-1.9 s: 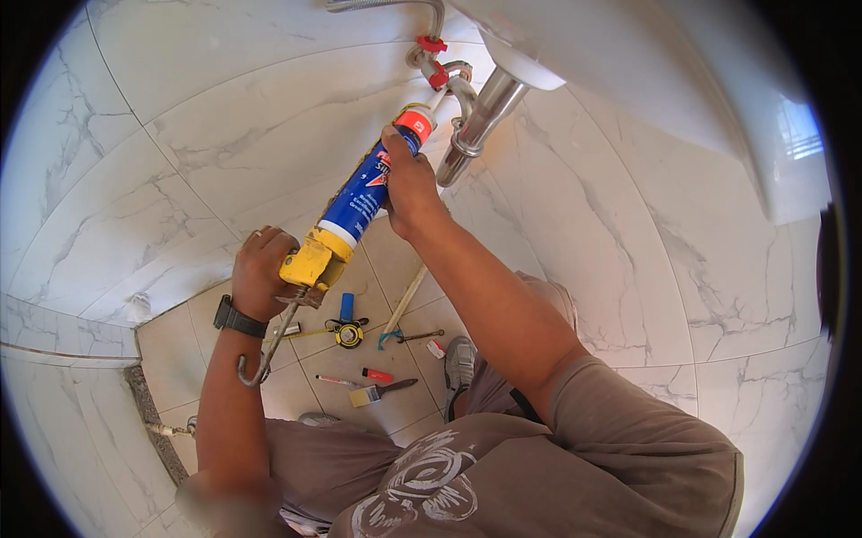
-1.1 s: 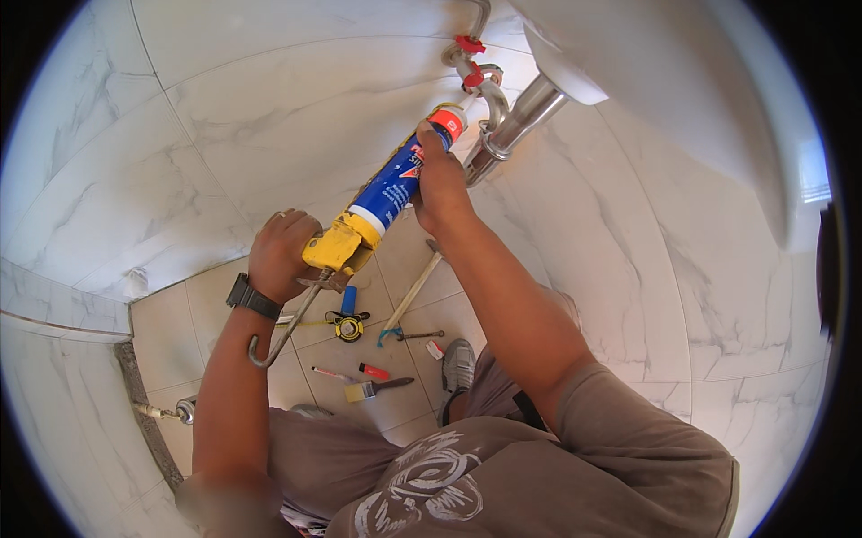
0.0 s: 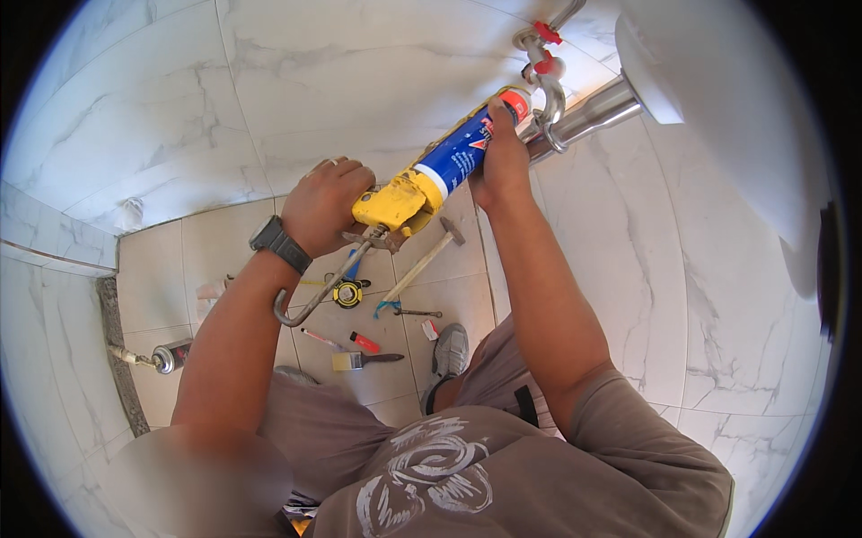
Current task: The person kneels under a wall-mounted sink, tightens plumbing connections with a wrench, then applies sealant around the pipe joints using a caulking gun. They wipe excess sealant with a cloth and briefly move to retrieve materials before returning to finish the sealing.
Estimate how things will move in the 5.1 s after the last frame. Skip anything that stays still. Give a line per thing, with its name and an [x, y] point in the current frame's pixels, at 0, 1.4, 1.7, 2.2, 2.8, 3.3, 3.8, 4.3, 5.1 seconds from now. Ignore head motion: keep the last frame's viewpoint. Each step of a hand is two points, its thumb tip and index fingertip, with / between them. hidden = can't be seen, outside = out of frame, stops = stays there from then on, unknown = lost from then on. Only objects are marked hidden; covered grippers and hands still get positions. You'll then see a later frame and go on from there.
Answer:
yellow caulking gun with blue sealant tube: [440, 169] [427, 174] [422, 174] [412, 175] [395, 236] [481, 364] [595, 254] [606, 248] [592, 230]
left hand: [360, 219]/[365, 191] [358, 225]/[364, 190] [360, 226]/[358, 191] [354, 226]/[352, 191] [340, 299]/[351, 258] [495, 386]/[478, 325] [638, 224]/[609, 225] [616, 155]/[599, 165] [597, 140]/[579, 149]
right hand: [495, 101]/[476, 114] [482, 103]/[472, 116] [478, 102]/[467, 116] [475, 101]/[461, 115] [441, 139]/[433, 153] [500, 328]/[513, 306] [543, 334]/[567, 285] [594, 308]/[587, 292] [591, 279]/[583, 269]

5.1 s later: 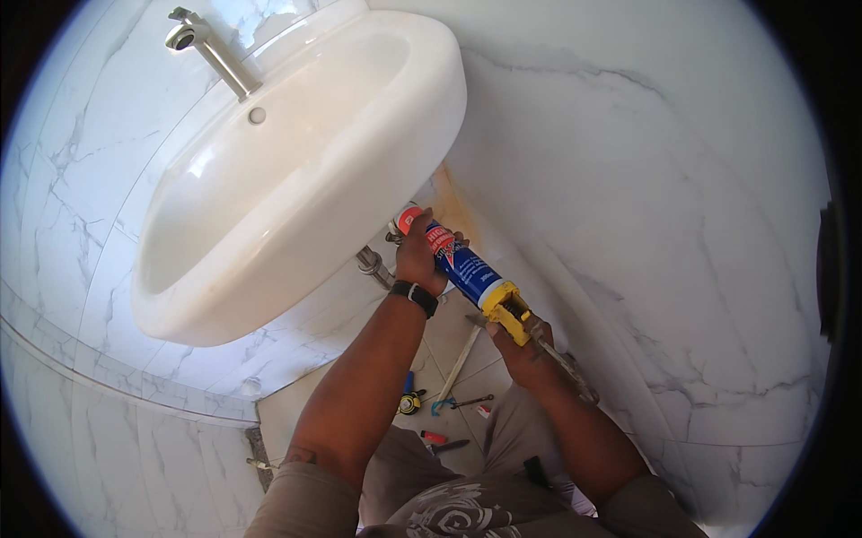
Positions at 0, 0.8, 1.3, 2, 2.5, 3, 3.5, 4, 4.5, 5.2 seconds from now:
right hand: [490, 327]/[497, 317] [502, 325]/[509, 315] [493, 329]/[509, 313] [489, 331]/[511, 318] [492, 331]/[510, 318] [492, 326]/[510, 319] [497, 324]/[512, 321] stops

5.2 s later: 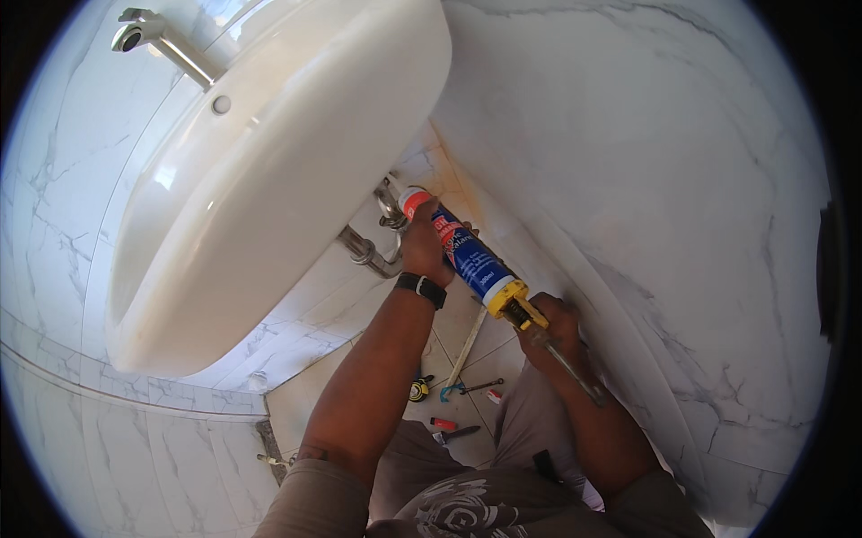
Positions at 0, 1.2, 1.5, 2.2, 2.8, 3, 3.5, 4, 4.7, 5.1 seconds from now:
yellow caulking gun with blue sealant tube: [486, 276] [486, 272] [486, 273] [487, 275] [484, 279] [482, 274] [485, 282] [454, 346] [255, 477] [317, 535]
left hand: [432, 198]/[441, 209] [433, 199]/[439, 210] [433, 200]/[438, 211] [433, 199]/[441, 208] [431, 200]/[436, 212] [431, 196]/[436, 207] [438, 188]/[449, 202] [446, 229]/[454, 243] [300, 442]/[283, 421] [302, 494]/[283, 491]
right hand: [512, 322]/[528, 318] [513, 317]/[522, 318] [513, 317]/[522, 320] [511, 319]/[522, 318] [504, 321]/[514, 314] [501, 321]/[511, 313] [500, 379]/[510, 321] [468, 446]/[468, 387] unknown

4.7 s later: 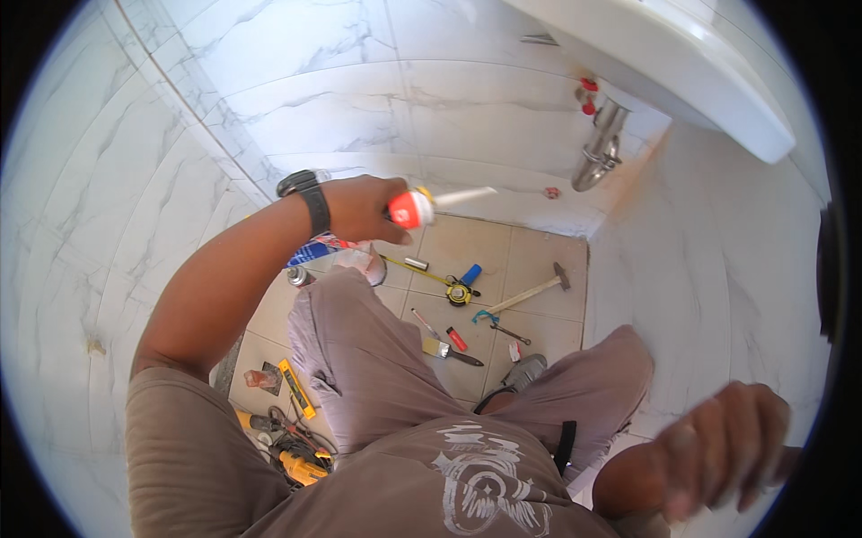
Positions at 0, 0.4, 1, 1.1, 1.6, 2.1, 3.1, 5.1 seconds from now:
yellow caulking gun with blue sealant tube: [330, 239] [276, 358] [331, 428] [328, 424] [300, 372] stops
small red and white cardboard piece: [516, 350] [516, 350] [516, 350] [516, 350] [516, 350] [494, 333] [579, 264] [637, 168]
left hand: [408, 242]/[396, 213] [291, 305]/[270, 289] [321, 394]/[296, 390] [320, 393]/[295, 388] [304, 363]/[289, 355] [296, 248]/[289, 233] [564, 261]/[558, 255] [477, 250]/[476, 230]

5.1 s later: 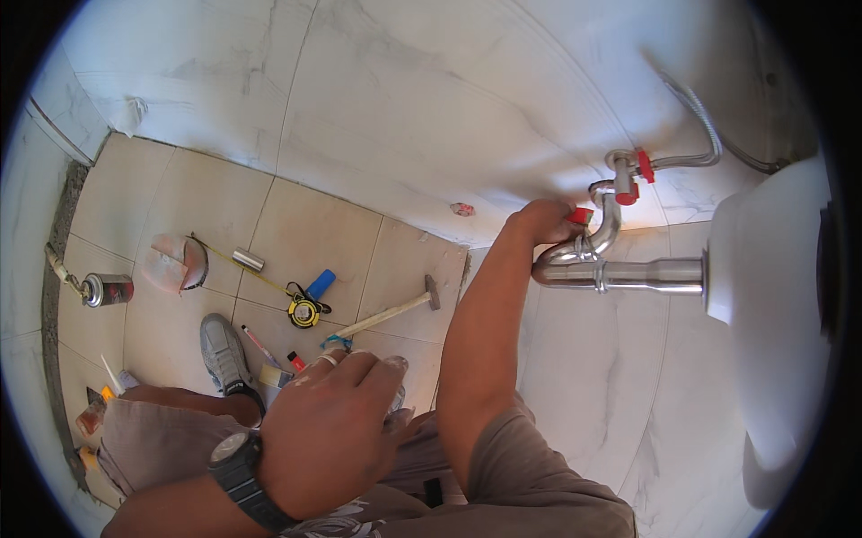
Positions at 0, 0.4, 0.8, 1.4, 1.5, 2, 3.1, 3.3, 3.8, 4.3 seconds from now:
small red and white cardboard piece: [579, 217] [594, 218] [593, 215] [593, 211] [592, 211] [592, 210] [590, 202] [586, 199] [588, 196] [591, 192]
left hand: [403, 421]/[396, 370] [376, 411]/[372, 360] [379, 407]/[373, 357] [380, 409]/[377, 359] [380, 409]/[377, 359] [380, 407]/[376, 358] [382, 412]/[381, 361] [382, 414]/[382, 363] [382, 418]/[383, 368] [384, 422]/[389, 372]
right hand: [565, 210]/[577, 212] [584, 208]/[601, 213] [586, 208]/[605, 213] [589, 205]/[603, 208] [589, 205]/[602, 207] [587, 206]/[599, 207] [579, 201]/[593, 199] [577, 200]/[590, 198] [578, 196]/[593, 195] [582, 190]/[591, 194]

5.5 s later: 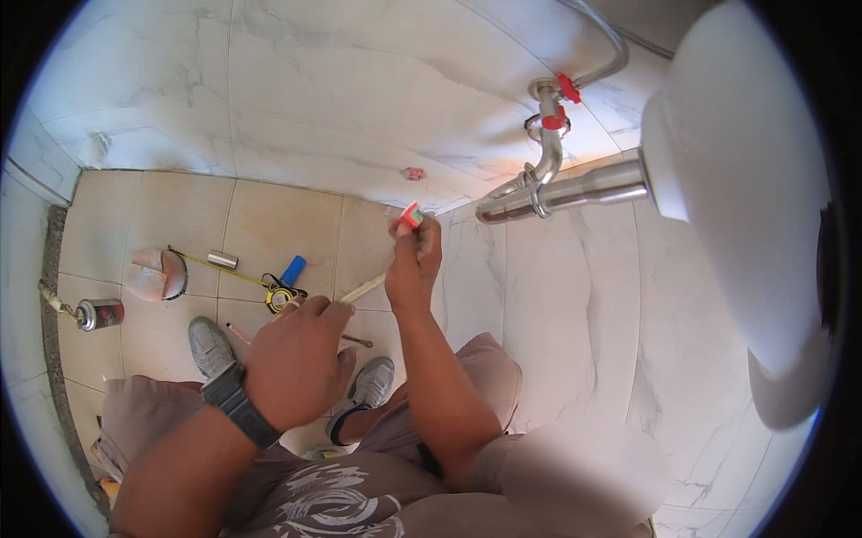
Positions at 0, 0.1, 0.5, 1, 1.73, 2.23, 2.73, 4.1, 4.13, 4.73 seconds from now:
small red and white cardboard piece: [411, 217] [411, 246] [503, 319] [518, 300] [475, 297] [468, 287] [599, 136] [565, 108] stops
left hand: [348, 357]/[345, 313] [351, 344]/[346, 304] [369, 330]/[361, 297] [418, 343]/[417, 306] [446, 311]/[441, 305] [447, 320]/[444, 316] [451, 336]/[454, 325] [455, 347]/[449, 338] stops
right hand: [406, 225]/[408, 216] [410, 253]/[409, 244] [513, 333]/[508, 312] [526, 310]/[527, 293] [479, 310]/[490, 296] [462, 289]/[453, 298] [583, 139]/[595, 149] [550, 114]/[563, 119] [552, 114]/[564, 119] [563, 117]/[570, 124]

